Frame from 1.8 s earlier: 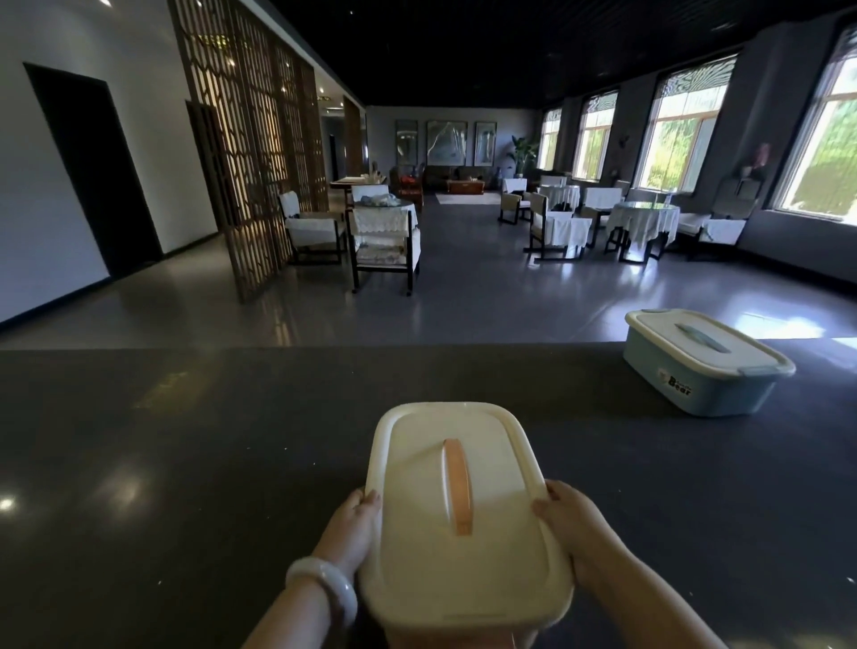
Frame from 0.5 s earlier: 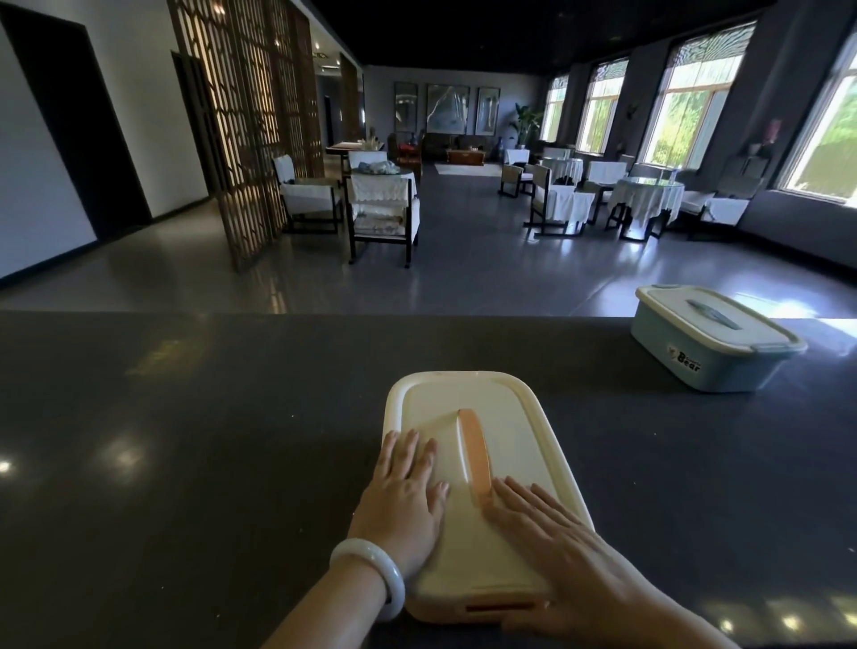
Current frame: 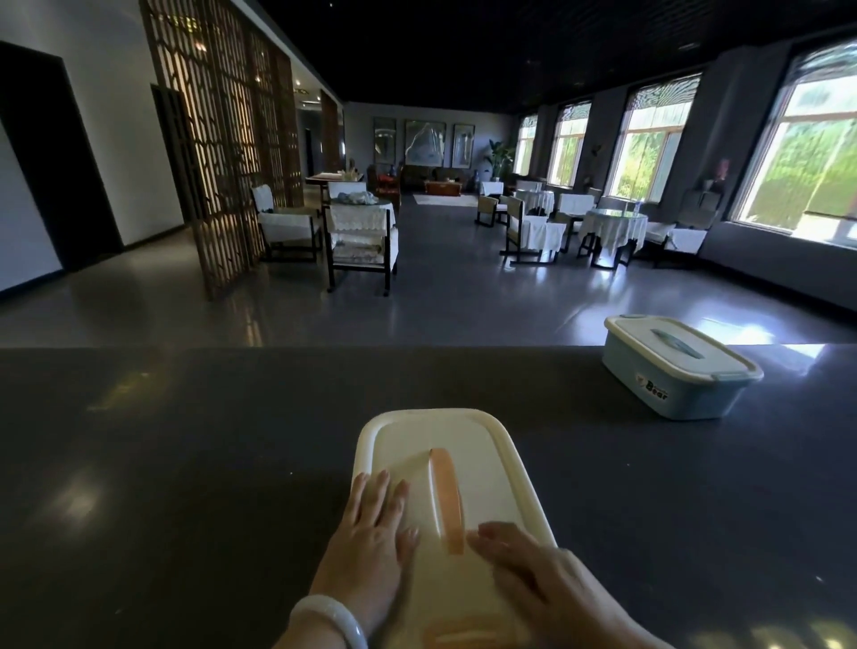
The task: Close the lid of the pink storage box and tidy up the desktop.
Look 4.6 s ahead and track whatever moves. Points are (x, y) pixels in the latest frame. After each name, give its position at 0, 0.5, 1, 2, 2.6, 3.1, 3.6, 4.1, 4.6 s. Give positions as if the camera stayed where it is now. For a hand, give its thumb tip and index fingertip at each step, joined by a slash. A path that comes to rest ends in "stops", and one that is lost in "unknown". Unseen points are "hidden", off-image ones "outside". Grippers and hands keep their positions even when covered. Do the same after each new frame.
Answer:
pink storage box: (453, 562) (453, 562) (453, 562) (453, 562) (451, 534) (429, 532) (433, 534) (457, 475) (465, 389)
cream lid with pink handle: (451, 522) (453, 510) (445, 492) (453, 508) (455, 506) (430, 493) (433, 492) (459, 440) (461, 363)
left hand: (415, 517)/(403, 471) (448, 502)/(438, 443) (457, 490)/(438, 441) (453, 494)/(437, 445) (380, 490)/(363, 464) (356, 476)/(322, 447) (344, 504)/(307, 467) (379, 426)/(355, 396) (402, 348)/(384, 341)
right hand: (486, 573)/(468, 517) (459, 447)/(462, 421) (424, 419)/(431, 414) (453, 441)/(456, 407) (532, 511)/(524, 529) (430, 598)/(435, 591) (544, 461)/(540, 467) (550, 441)/(546, 413) (529, 363)/(529, 345)

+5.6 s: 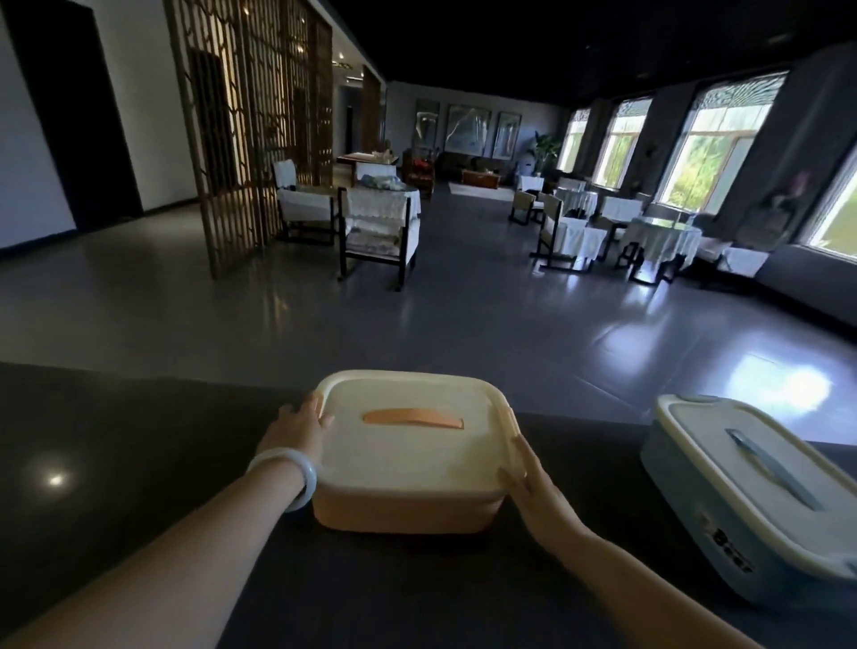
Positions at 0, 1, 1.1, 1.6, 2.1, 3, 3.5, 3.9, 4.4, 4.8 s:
blue storage box: (753, 511) (777, 529) (771, 529) (778, 570) outside outside outside outside outside outside
cream lid with blue handle: (769, 472) (785, 481) (778, 480) (788, 520) outside outside outside outside outside outside
left hand: (328, 411)/(316, 393) (779, 495)/(719, 464) (763, 490)/(706, 454) (748, 527)/(699, 478) outside/(590, 629) outside outside outside outside outside
right hand: (498, 467)/(516, 431) outside outside outside outside outside outside outside unknown

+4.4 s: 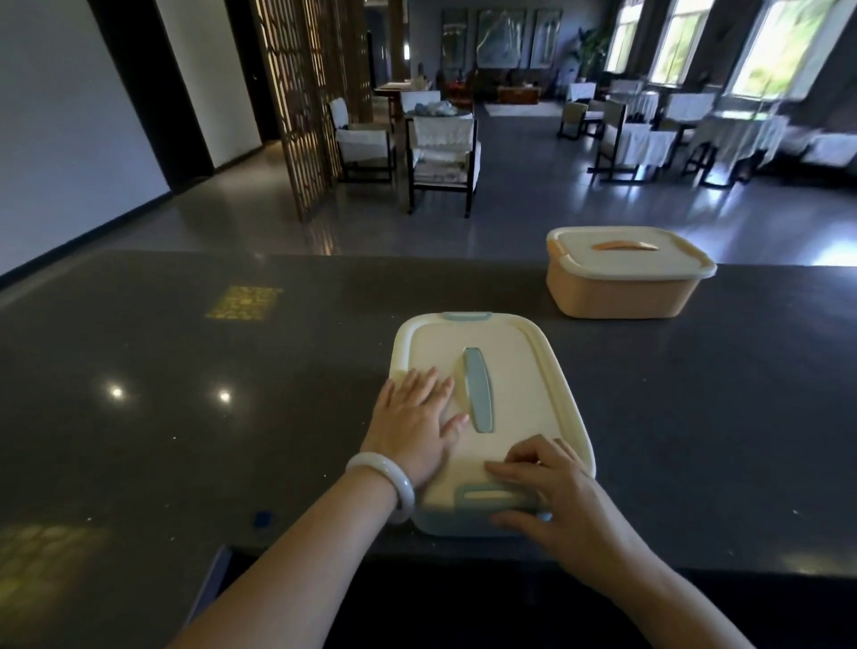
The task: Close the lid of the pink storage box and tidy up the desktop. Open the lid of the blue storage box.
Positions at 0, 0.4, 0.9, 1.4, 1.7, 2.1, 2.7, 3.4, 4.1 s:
cream lid with blue handle: (481, 401) (481, 401) (481, 401) (481, 401) (481, 401) (481, 401) (482, 405) (561, 375) (675, 435)
left hand: (463, 408)/(453, 371) (462, 409)/(453, 370) (464, 392)/(454, 367) (465, 363)/(453, 331) (469, 360)/(455, 329) (467, 363)/(453, 332) (439, 354)/(416, 319) (508, 356)/(467, 314) (629, 434)/(585, 392)
right hand: (491, 522)/(482, 468) (494, 526)/(501, 495) (503, 460)/(509, 449) (468, 324)/(471, 306) (460, 310)/(467, 325) (461, 312)/(466, 314) (542, 402)/(572, 368) (617, 382)/(642, 357) (721, 440)/(733, 416)

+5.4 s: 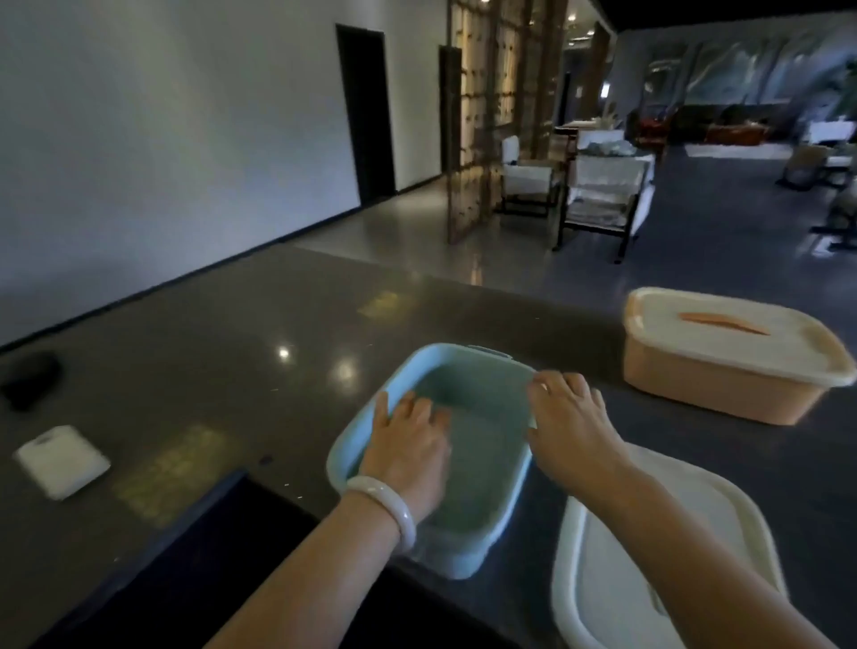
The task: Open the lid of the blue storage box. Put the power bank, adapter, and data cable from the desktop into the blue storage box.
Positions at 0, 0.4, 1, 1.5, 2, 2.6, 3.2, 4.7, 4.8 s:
white power bank with round display: (62, 462) (62, 462) (62, 462) (63, 466) (63, 480) (144, 447) (358, 363) (435, 484) (434, 484)
white power bank with round display: hidden outside outside outside outside outside (246, 414) (379, 400) (380, 401)
left hand: (446, 438)/(446, 403) (107, 524)/(102, 485) outside outside outside (12, 543)/outside (270, 400)/(240, 383) (380, 422)/(372, 379) (379, 421)/(373, 378)
right hand: (530, 418)/(520, 385) (209, 462)/(191, 430) outside (10, 485)/(78, 434) (26, 496)/(73, 447) (112, 464)/(146, 415) (336, 374)/(362, 319) (425, 495)/(426, 457) (426, 496)/(426, 459)

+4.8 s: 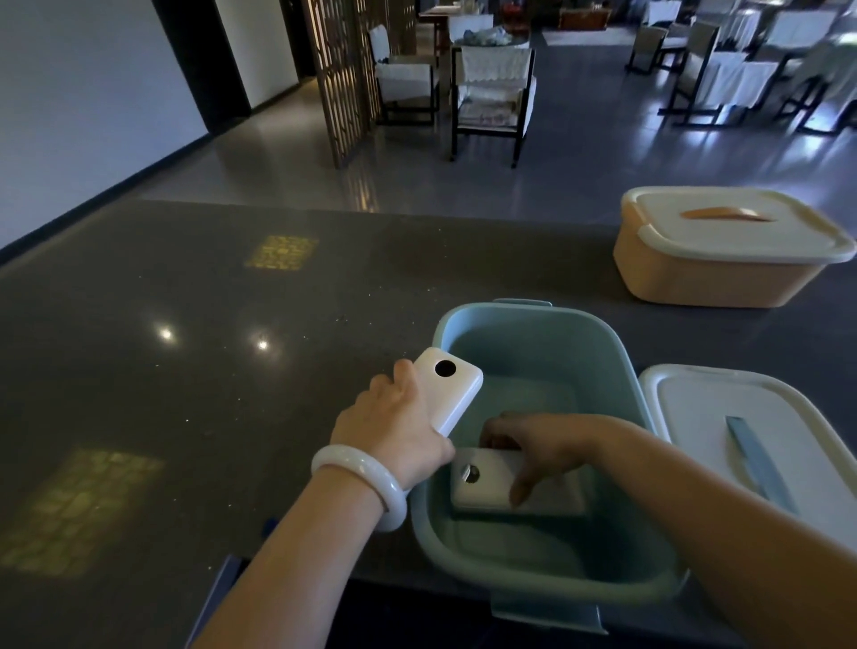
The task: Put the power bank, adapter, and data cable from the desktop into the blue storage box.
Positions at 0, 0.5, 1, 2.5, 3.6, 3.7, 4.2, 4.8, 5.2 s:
white power bank with round display: (516, 483) (518, 521) (518, 539) (513, 541) (513, 541) (513, 541) hidden hidden hidden
white power bank with round display: (428, 408) (424, 409) (426, 410) (490, 397) (517, 507) (515, 507) (519, 527) (522, 531) (524, 533)
left hand: (443, 438)/(410, 380) (441, 438)/(405, 380) (439, 437)/(404, 374) (496, 380)/(460, 355) (430, 385)/(428, 362) stops
right hand: (512, 501)/(485, 452) (514, 523)/(479, 478) (514, 538)/(470, 494) (473, 452)/(497, 382) (517, 550)/(491, 473) (492, 508)/(479, 456) (509, 509)/(479, 476) (521, 524)/(485, 490) (524, 530)/(487, 494)

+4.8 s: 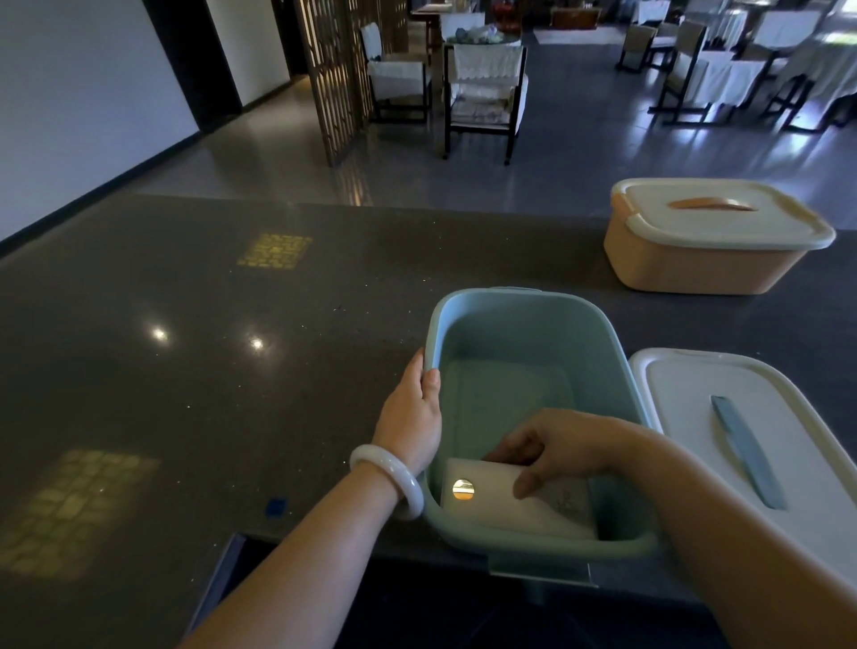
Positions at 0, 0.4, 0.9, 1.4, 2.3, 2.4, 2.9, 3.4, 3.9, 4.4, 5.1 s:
left hand: (431, 365)/(422, 344) (430, 364)/(421, 344) (430, 365)/(418, 344) (412, 378)/(389, 363) outside outside outside outside outside outside outside
right hand: (517, 495)/(482, 465) (520, 500)/(484, 469) (519, 497)/(482, 466) (477, 371)/(441, 351) outside outside outside outside outside outside outside

